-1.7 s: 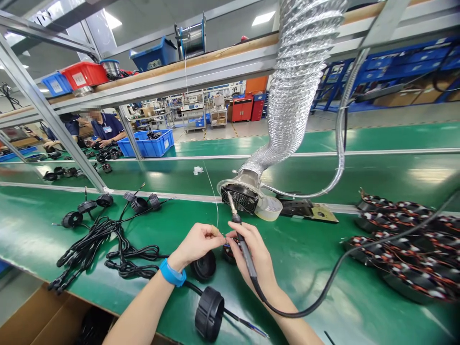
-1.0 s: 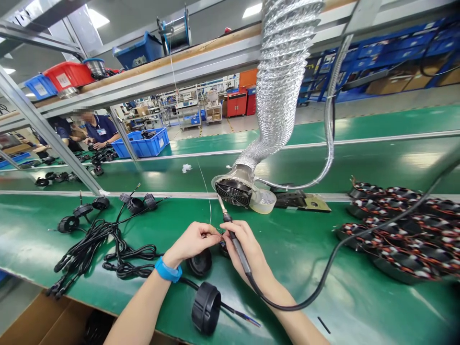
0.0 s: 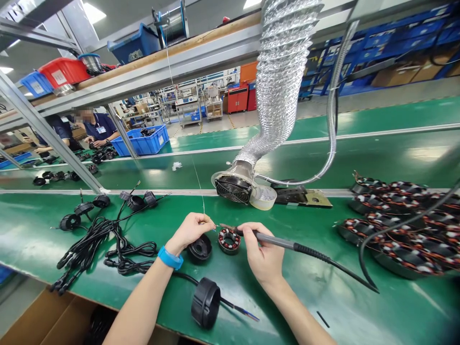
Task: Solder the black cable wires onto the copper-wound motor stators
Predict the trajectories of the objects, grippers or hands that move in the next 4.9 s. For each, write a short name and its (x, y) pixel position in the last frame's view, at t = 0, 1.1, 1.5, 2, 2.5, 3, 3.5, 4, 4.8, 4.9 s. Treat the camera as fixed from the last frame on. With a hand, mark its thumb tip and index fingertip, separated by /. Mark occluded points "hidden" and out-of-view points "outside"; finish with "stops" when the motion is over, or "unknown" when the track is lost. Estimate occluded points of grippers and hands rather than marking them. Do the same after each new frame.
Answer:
soldering iron: (272, 240) (271, 239) (270, 239) (240, 240) (237, 240) (234, 245) (263, 240) (270, 249) (278, 245) (278, 246)
black cable with round cap: (199, 248) (199, 247) (199, 247) (200, 251) (200, 254) (199, 257) stops
thin silver solder wire: (201, 190) (200, 190) (200, 190) (200, 190) (205, 192) (208, 192) stops
right hand: (246, 226)/(239, 232) (245, 225)/(239, 230) (245, 226)/(238, 231) (225, 228)/(219, 216) (225, 229)/(218, 218) (225, 234)/(214, 223) (239, 224)/(237, 223) (245, 232)/(238, 239) (253, 228)/(244, 236) (253, 228)/(244, 235)

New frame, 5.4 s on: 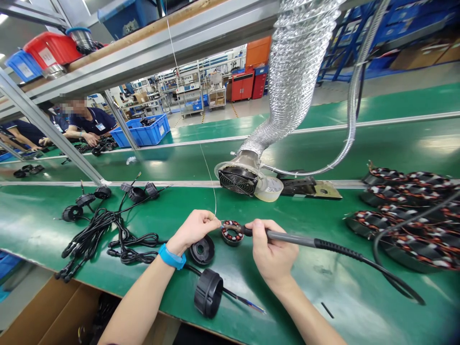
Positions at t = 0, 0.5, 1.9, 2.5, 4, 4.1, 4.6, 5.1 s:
soldering iron: (283, 237) (287, 237) (240, 239) (237, 242) (251, 242) (257, 244) (282, 270) (284, 260)
copper-wound motor stator: (231, 232) (231, 232) (225, 230) (221, 231) (229, 231) stops
left hand: (223, 223)/(218, 229) (224, 223)/(219, 229) (225, 233)/(219, 235) (224, 229)/(216, 234) (224, 225)/(216, 230) stops
right hand: (257, 221)/(248, 228) (260, 220)/(249, 227) (229, 227)/(221, 215) (227, 230)/(218, 218) (233, 228)/(235, 216) (239, 226)/(241, 216) (257, 243)/(246, 249) (261, 237)/(249, 242)

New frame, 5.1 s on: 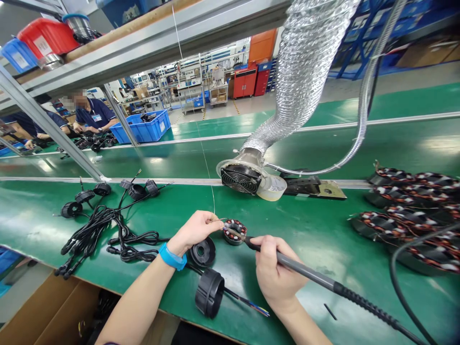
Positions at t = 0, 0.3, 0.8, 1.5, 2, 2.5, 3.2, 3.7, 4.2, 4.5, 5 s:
soldering iron: (289, 262) (292, 262) (290, 262) (293, 262) (292, 262) (298, 262) (303, 263) (312, 269) stops
copper-wound motor stator: (234, 232) (234, 232) (234, 232) (234, 232) (234, 232) (236, 234) (242, 235) (251, 240) (250, 241) (253, 245) (252, 244)
thin silver solder wire: (212, 187) (212, 186) (213, 187) (213, 187) (212, 187) (211, 184) (228, 187) (207, 188) (216, 188) (216, 188) (211, 185)
left hand: (226, 224)/(217, 231) (226, 224)/(217, 230) (227, 224)/(217, 231) (227, 224)/(216, 230) (228, 223)/(218, 230) (220, 230)/(218, 233) (232, 235)/(217, 236) (219, 225)/(213, 229) (228, 231)/(218, 230) (234, 230)/(218, 228) (222, 220)/(213, 226)
right hand: (265, 237)/(252, 242) (268, 236)/(255, 241) (264, 237)/(251, 241) (269, 238)/(255, 240) (268, 237)/(254, 240) (275, 236)/(259, 238) (280, 236)/(263, 238) (288, 240)/(268, 242) stops

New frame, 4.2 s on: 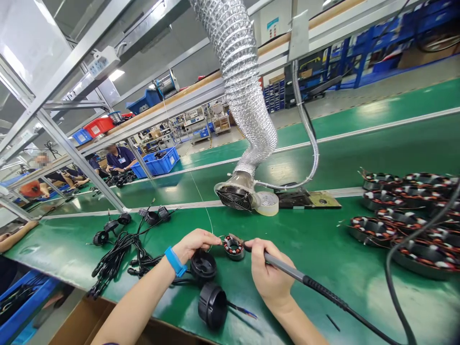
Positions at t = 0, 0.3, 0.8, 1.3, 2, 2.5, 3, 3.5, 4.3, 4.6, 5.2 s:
soldering iron: (276, 263) (276, 262) (276, 263) (274, 261) (286, 272) (410, 262) (334, 277) (258, 264) (252, 256) stops
copper-wound motor stator: (234, 246) (234, 248) (234, 248) (234, 248) (230, 247) (209, 210) stops
copper-wound motor stator: (369, 231) (369, 231) (369, 231) (369, 231) (369, 231) (372, 231) (326, 259) (249, 254) (243, 249) stops
black cable with round cap: (203, 265) (205, 267) (205, 266) (205, 266) (201, 258) (196, 225) stops
thin silver solder wire: (205, 206) (204, 206) (201, 204) (203, 205) (202, 205) (189, 188) (181, 207) stops
left hand: (223, 243)/(218, 245) (227, 242)/(217, 243) (218, 235)/(214, 242) (222, 232)/(218, 242) (225, 232)/(221, 237) (201, 201)/(199, 207) (217, 242)/(218, 260) (225, 240)/(227, 243) (225, 246)/(224, 256) (231, 237)/(234, 247) (233, 247)/(233, 257)
right hand: (257, 241)/(247, 246) (256, 241)/(246, 246) (256, 241)/(246, 246) (255, 242)/(245, 247) (268, 243)/(262, 241) (395, 251)/(388, 234) (314, 261)/(307, 245) (243, 261)/(240, 244) (237, 255)/(234, 237) stops

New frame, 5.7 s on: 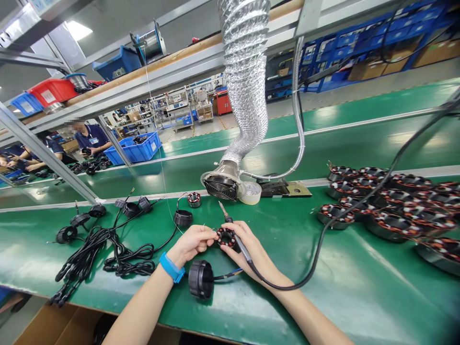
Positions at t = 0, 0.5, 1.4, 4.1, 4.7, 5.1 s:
soldering iron: (240, 243) (242, 245) (245, 240) (231, 248) (268, 240) (260, 239)
black cable with round cap: (201, 279) (201, 279) (203, 277) (208, 251) (203, 254) (202, 253)
thin silver solder wire: (167, 196) (167, 196) (204, 204) hidden (195, 200) (194, 199)
left hand: (220, 234)/(216, 239) (222, 240)/(219, 246) (226, 251)/(224, 258) (221, 232)/(217, 239) (216, 227)/(209, 235) (216, 226)/(209, 235)
right hand: (226, 244)/(222, 228) (226, 243)/(223, 227) (230, 241)/(229, 225) (221, 240)/(215, 228) (242, 225)/(237, 231) (236, 227)/(231, 233)

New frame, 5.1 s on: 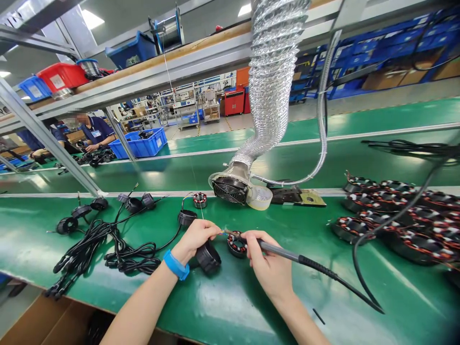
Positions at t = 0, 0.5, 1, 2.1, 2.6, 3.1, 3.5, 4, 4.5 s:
soldering iron: (275, 249) (280, 251) (278, 253) (241, 247) (256, 246) (286, 255) (283, 254) (293, 255) (272, 255)
left hand: (224, 230)/(216, 238) (224, 230)/(216, 238) (223, 231)/(216, 239) (226, 235)/(225, 242) stops
right hand: (248, 234)/(241, 239) (252, 233)/(246, 238) (252, 236)/(245, 241) (231, 235)/(221, 223) (239, 231)/(234, 221) (259, 236)/(249, 245) (258, 235)/(248, 244) (264, 234)/(254, 241) (248, 234)/(241, 232)

